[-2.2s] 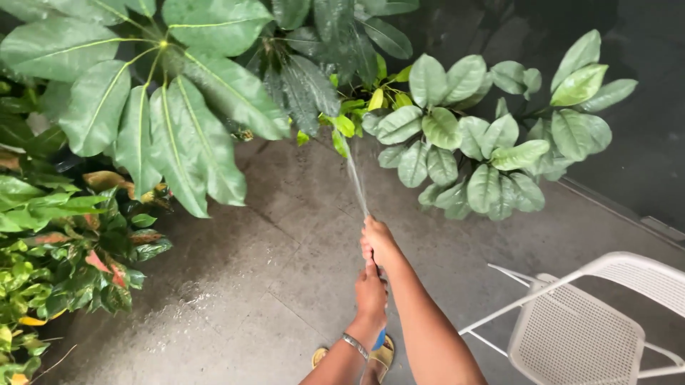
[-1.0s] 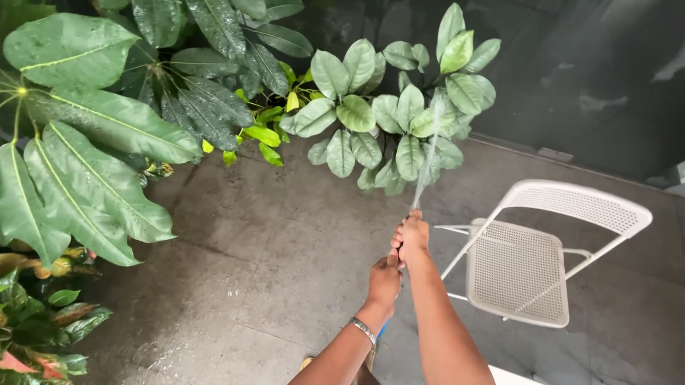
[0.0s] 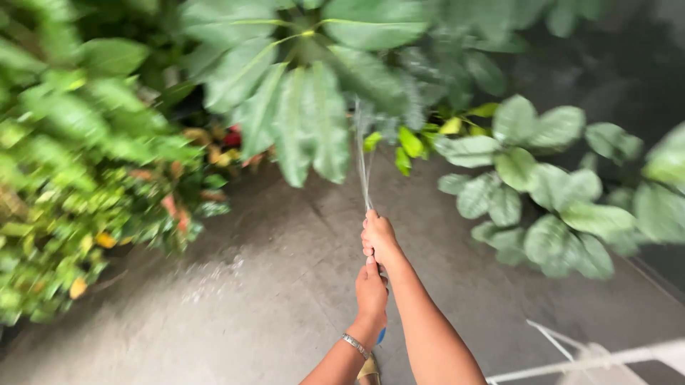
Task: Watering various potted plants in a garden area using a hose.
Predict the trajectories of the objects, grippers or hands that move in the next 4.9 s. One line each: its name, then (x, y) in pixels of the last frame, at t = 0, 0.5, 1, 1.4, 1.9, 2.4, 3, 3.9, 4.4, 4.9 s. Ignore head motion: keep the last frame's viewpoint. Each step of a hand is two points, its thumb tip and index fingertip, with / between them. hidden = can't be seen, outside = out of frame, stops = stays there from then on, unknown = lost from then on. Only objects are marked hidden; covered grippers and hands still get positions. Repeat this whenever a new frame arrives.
blue garden hose: (379, 267) (247, 295) (62, 374) outside outside outside (53, 361) (70, 331) (57, 332) (47, 328)
left hand: (369, 259)/(379, 277) (231, 294)/(251, 301) (37, 380)/(64, 382) outside outside outside (56, 337)/(63, 364) (81, 308)/(88, 337) (63, 308)/(79, 335) (59, 303)/(72, 331)
right hand: (371, 219)/(371, 227) (218, 251)/(221, 262) (27, 330)/(26, 346) outside outside outside (56, 284)/(37, 302) (60, 267)/(43, 285) (37, 260)/(22, 281) (21, 266)/(8, 282)

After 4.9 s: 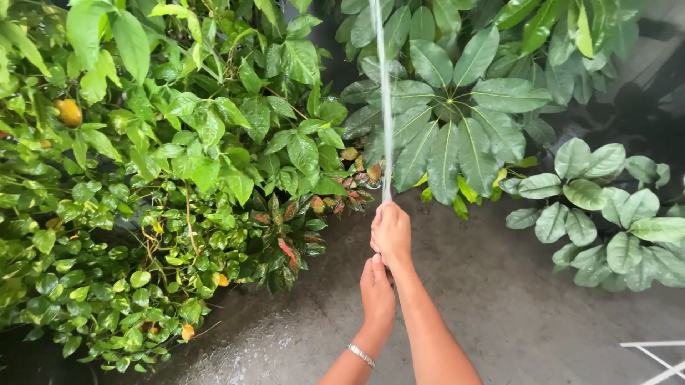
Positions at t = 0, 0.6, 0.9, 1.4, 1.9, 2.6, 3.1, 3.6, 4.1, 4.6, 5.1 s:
blue garden hose: (386, 267) (425, 259) (432, 262) (421, 277) (462, 281) (467, 282) (487, 294) (492, 298) (469, 284) (426, 269) (384, 273)
left hand: (376, 256)/(386, 278) (416, 258)/(423, 281) (425, 262)/(431, 284) (412, 273)/(428, 290) (453, 279)/(463, 300) (458, 274)/(466, 296) (478, 291)/(482, 315) (484, 295)/(486, 320) (459, 281)/(460, 305) (419, 262)/(430, 283) (375, 268)/(388, 288)
right hand: (382, 217)/(384, 225) (438, 217)/(435, 225) (446, 221)/(442, 231) (419, 230)/(419, 240) (478, 243)/(475, 248) (479, 226)/(475, 242) (505, 257)/(501, 262) (513, 259)/(508, 266) (485, 242)/(480, 248) (431, 222)/(428, 230) (376, 224)/(374, 235)

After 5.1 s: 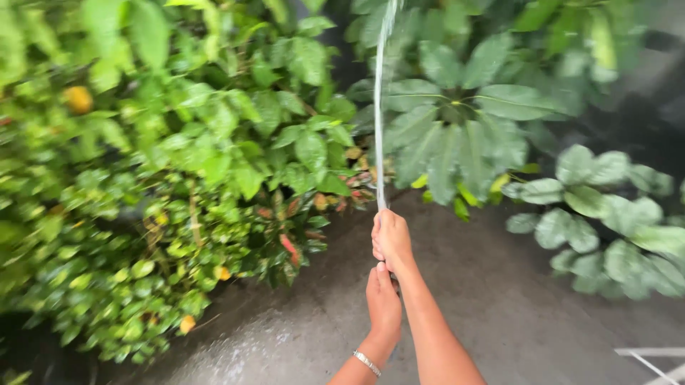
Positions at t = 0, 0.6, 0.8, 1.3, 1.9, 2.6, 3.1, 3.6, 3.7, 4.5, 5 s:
blue garden hose: (389, 271) (202, 336) outside outside outside hidden hidden hidden hidden hidden hidden
left hand: (379, 266)/(392, 285) (196, 339)/(215, 358) outside outside outside unknown
right hand: (382, 222)/(380, 232) (186, 283)/(181, 297) (96, 338)/(92, 356) outside outside unknown

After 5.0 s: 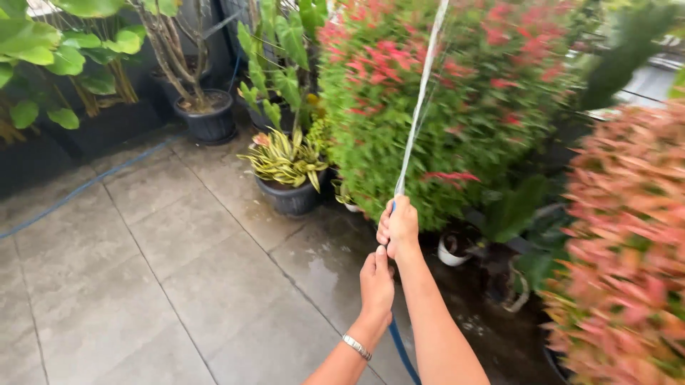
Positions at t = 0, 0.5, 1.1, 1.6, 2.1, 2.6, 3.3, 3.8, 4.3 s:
blue garden hose: (386, 249) (261, 189) (207, 128) (208, 127) (168, 98) (136, 75) (106, 94) (118, 108) (116, 88)
left hand: (379, 248)/(386, 271) (256, 189)/(260, 204) (203, 128)/(204, 139) (206, 127)/(200, 136) (165, 96)/(162, 102) (135, 78)/(138, 84) (102, 95)/(103, 100) (113, 107)/(118, 114) (120, 94)/(121, 102)
right hand: (395, 203)/(390, 213) (267, 157)/(262, 161) (218, 105)/(210, 106) (228, 110)/(217, 111) (183, 81)/(177, 83) (136, 57)/(133, 58) (115, 80)/(109, 81) (130, 93)/(123, 95) (120, 63)/(113, 68)

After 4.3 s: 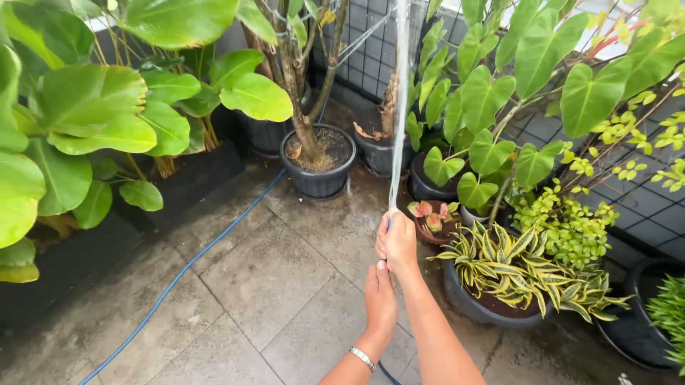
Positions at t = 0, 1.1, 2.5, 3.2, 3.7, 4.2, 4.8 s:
blue garden hose: (386, 264) (341, 274) (360, 270) (330, 299) (282, 346) (293, 333) (404, 288)
left hand: (379, 264)/(387, 284) (334, 274)/(350, 289) (352, 268)/(365, 289) (323, 296)/(342, 314) (276, 344)/(296, 358) (289, 336)/(302, 359) (397, 290)/(400, 308)
right hand: (393, 215)/(388, 231) (331, 224)/(329, 240) (363, 217)/(356, 233) (326, 238)/(320, 261) (272, 288)/(268, 306) (289, 283)/(284, 293) (421, 255)/(417, 259)

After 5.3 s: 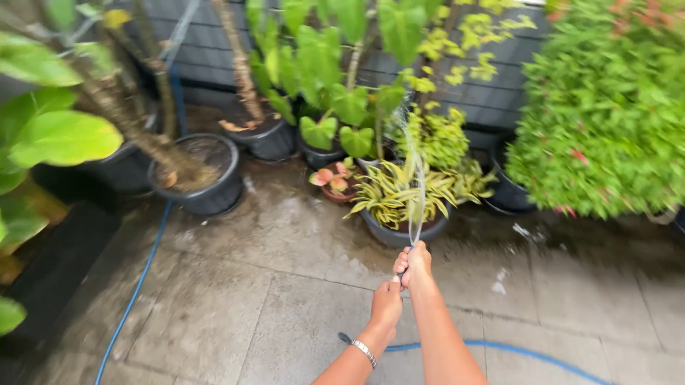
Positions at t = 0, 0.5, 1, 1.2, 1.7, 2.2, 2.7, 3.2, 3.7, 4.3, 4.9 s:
blue garden hose: (400, 277) (327, 296) (315, 307) (320, 305) (409, 304) (554, 343) outside outside outside (609, 331) (409, 271)
left hand: (394, 280)/(402, 292) (317, 288)/(322, 312) (305, 305)/(315, 321) (310, 303)/(320, 318) (404, 305)/(411, 322) (545, 340)/(548, 363) outside outside outside (598, 325)/(601, 345) (403, 269)/(411, 285)
right hand: (415, 249)/(409, 252) (335, 253)/(329, 261) (330, 268)/(317, 281) (337, 265)/(324, 278) (439, 277)/(423, 279) (599, 317)/(585, 316) outside outside outside (645, 303)/(636, 306) (415, 234)/(410, 241)

